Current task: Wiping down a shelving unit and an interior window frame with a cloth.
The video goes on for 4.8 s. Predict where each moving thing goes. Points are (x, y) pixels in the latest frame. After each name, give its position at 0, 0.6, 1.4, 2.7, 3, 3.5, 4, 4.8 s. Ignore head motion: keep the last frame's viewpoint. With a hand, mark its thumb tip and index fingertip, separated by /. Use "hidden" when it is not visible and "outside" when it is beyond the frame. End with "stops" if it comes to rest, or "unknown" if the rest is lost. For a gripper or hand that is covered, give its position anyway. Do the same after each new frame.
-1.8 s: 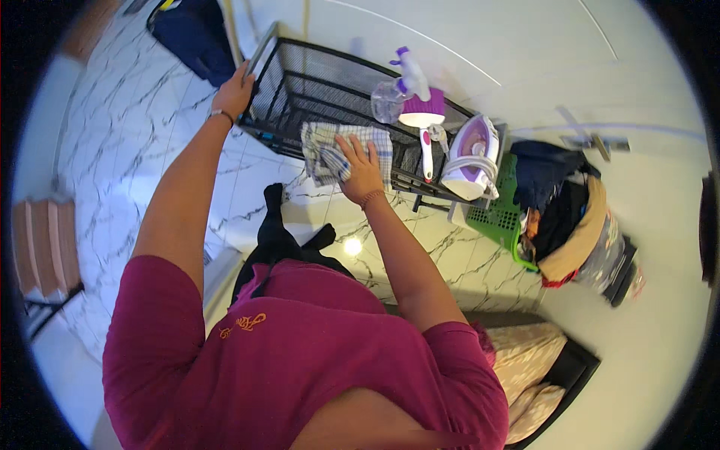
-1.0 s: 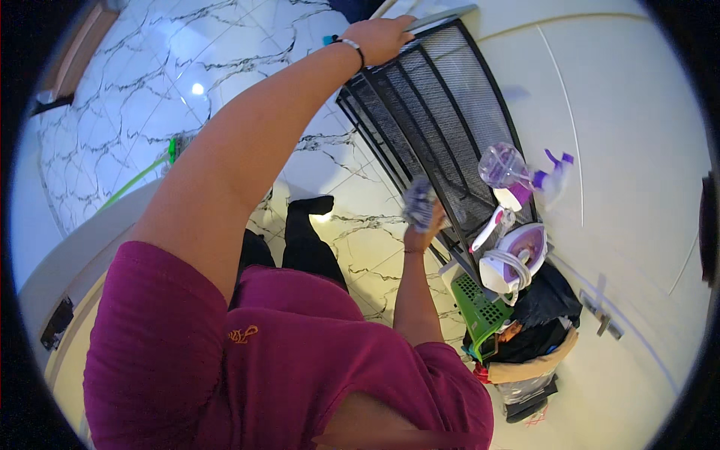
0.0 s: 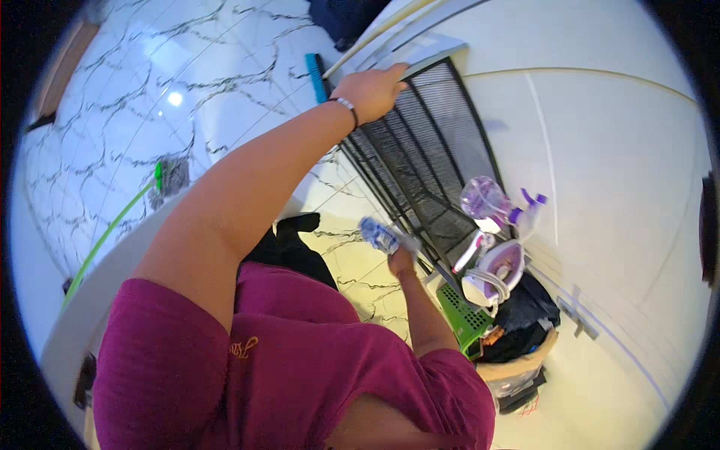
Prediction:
checkered cleaning cloth: (385, 236) (431, 133) (413, 207) (439, 120) (393, 147) (369, 168) (409, 176) (475, 314)
left hand: (404, 86)/(406, 67) (400, 97)/(408, 74) (397, 94)/(404, 74) (404, 96)/(405, 59) (396, 87)/(399, 55) (393, 77)/(399, 50) (391, 62)/(395, 40) (380, 176)/(413, 153)
right hand: (392, 250)/(389, 237) (405, 140)/(418, 110) (384, 211)/(408, 195) (412, 137)/(421, 111) (367, 170)/(373, 141) (353, 196)/(372, 171) (388, 191)/(425, 192) (470, 321)/(469, 312)

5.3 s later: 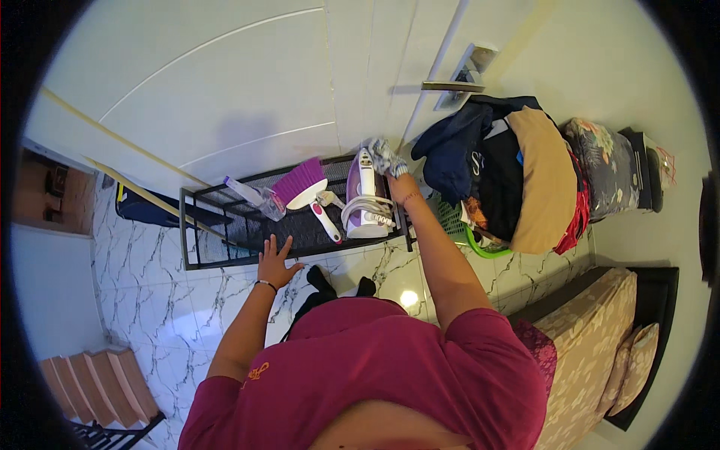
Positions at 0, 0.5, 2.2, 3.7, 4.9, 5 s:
checkered cleaning cloth: (385, 157) (390, 170) (257, 270) (204, 241) (284, 443) (293, 448)
left hand: (302, 267)/(290, 236) (300, 270)/(290, 239) (212, 272)/(201, 246) (212, 263)/(205, 250) outside outside
right hand: (385, 174)/(392, 171) (388, 182)/(392, 176) (265, 275)/(260, 258) (207, 246)/(192, 231) (277, 444)/(277, 433) outside/(288, 442)

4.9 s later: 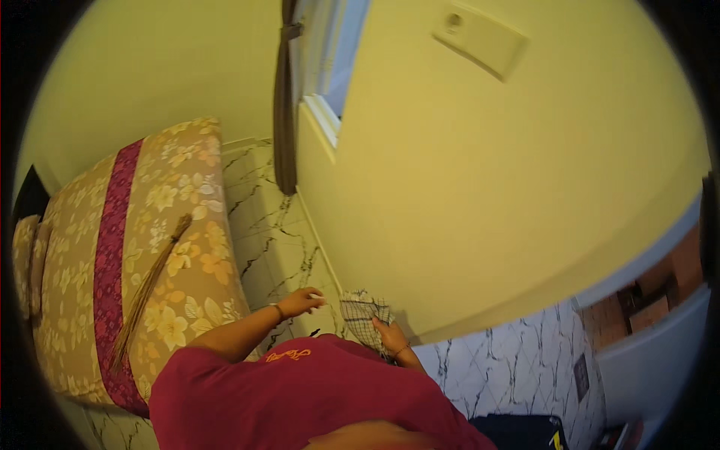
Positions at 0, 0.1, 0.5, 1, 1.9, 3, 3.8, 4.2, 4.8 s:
checkered cleaning cloth: (364, 316) (352, 300) (328, 244) (321, 119) (330, 130) (336, 129) (353, 128) (339, 117) (344, 121)
white-framed glass casement window: (328, 51) (328, 51) (328, 51) (328, 51) (328, 51) (328, 51) (328, 51) (328, 51) (358, 29)
left hand: (325, 303)/(323, 299) (284, 285)/(283, 283) (249, 281)/(250, 285) (248, 247)/(247, 246) (234, 160)/(235, 160) (325, 97)/(327, 95) (335, 100)/(329, 93) (327, 105)/(328, 89) (327, 101)/(328, 88)
right hand: (373, 320)/(373, 324) (358, 300)/(358, 304) (330, 240)/(338, 252) (316, 128)/(320, 133) (319, 134)/(327, 128) (326, 131)/(341, 127) (361, 123)/(349, 124) (345, 111)/(336, 108) (349, 115)/(340, 114)

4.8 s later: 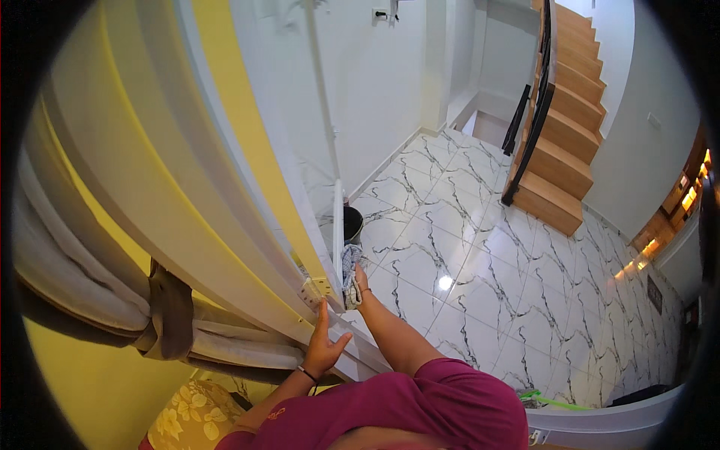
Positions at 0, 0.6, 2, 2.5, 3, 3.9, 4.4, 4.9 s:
checkered cleaning cloth: (351, 276) (430, 272) (490, 363) (490, 367) (489, 369) (483, 361) (488, 372) (398, 346)
white-framed glass casement window: (295, 141) (382, 137) (548, 210) (553, 211) (563, 224) (583, 183) (534, 124) (534, 124)
left hand: (349, 337)/(322, 301) (381, 327)/(371, 290) unknown
right hand: (351, 260)/(337, 266) (448, 259)/(426, 258) (478, 361)/(496, 337) (477, 366)/(490, 345) (476, 368)/(490, 345) (468, 361)/(478, 346) (475, 376)/(480, 366) (394, 354)/(409, 337)

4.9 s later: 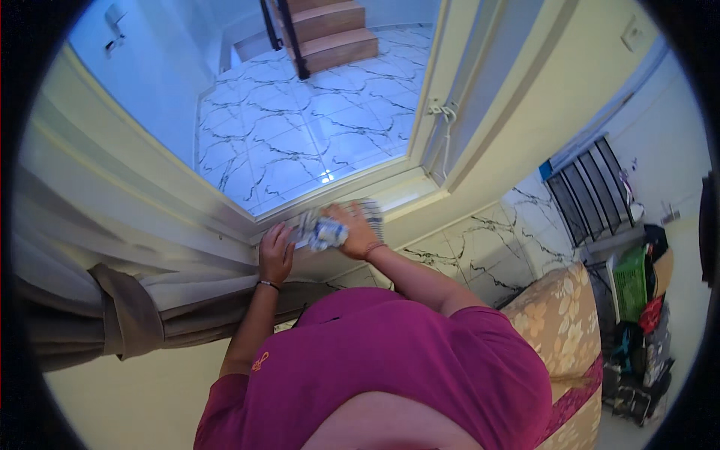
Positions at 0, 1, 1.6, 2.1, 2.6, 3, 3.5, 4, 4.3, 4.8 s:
checkered cleaning cloth: (332, 226) (373, 215) (346, 233) (434, 27) hidden (223, 9) outside outside hidden (311, 13)
left hand: (291, 243)/(289, 228) (295, 245)/(292, 227) (302, 243)/(298, 225) (313, 238)/(306, 216) (322, 234)/(309, 208) stops
right hand: (337, 234)/(330, 213) (362, 228)/(366, 207) (350, 241)/(348, 220) (386, 53)/(395, 27) unknown

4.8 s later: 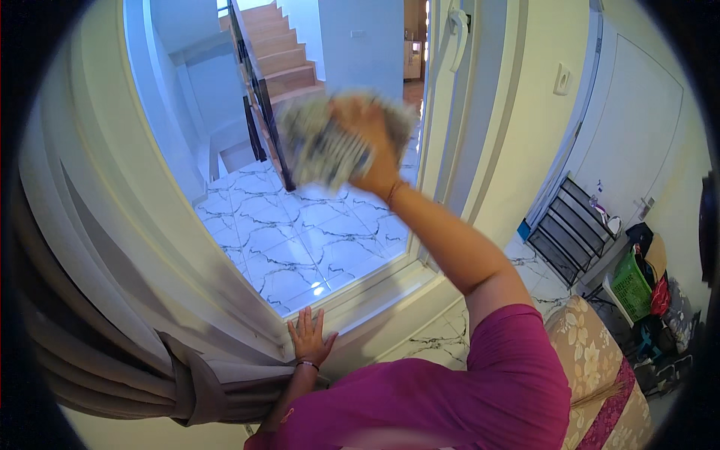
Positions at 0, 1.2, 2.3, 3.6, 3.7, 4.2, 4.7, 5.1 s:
checkered cleaning cloth: (338, 137) (399, 296) (354, 29) outside outside outside outside outside
left hand: (336, 333)/(320, 310) (369, 321)/(338, 298) (367, 50)/(408, 14) outside outside outside outside outside
right hand: (337, 160)/(337, 115) (404, 297)/(396, 294) (392, 305)/(379, 292) (393, 305)/(384, 294) (393, 304)/(385, 293) stops

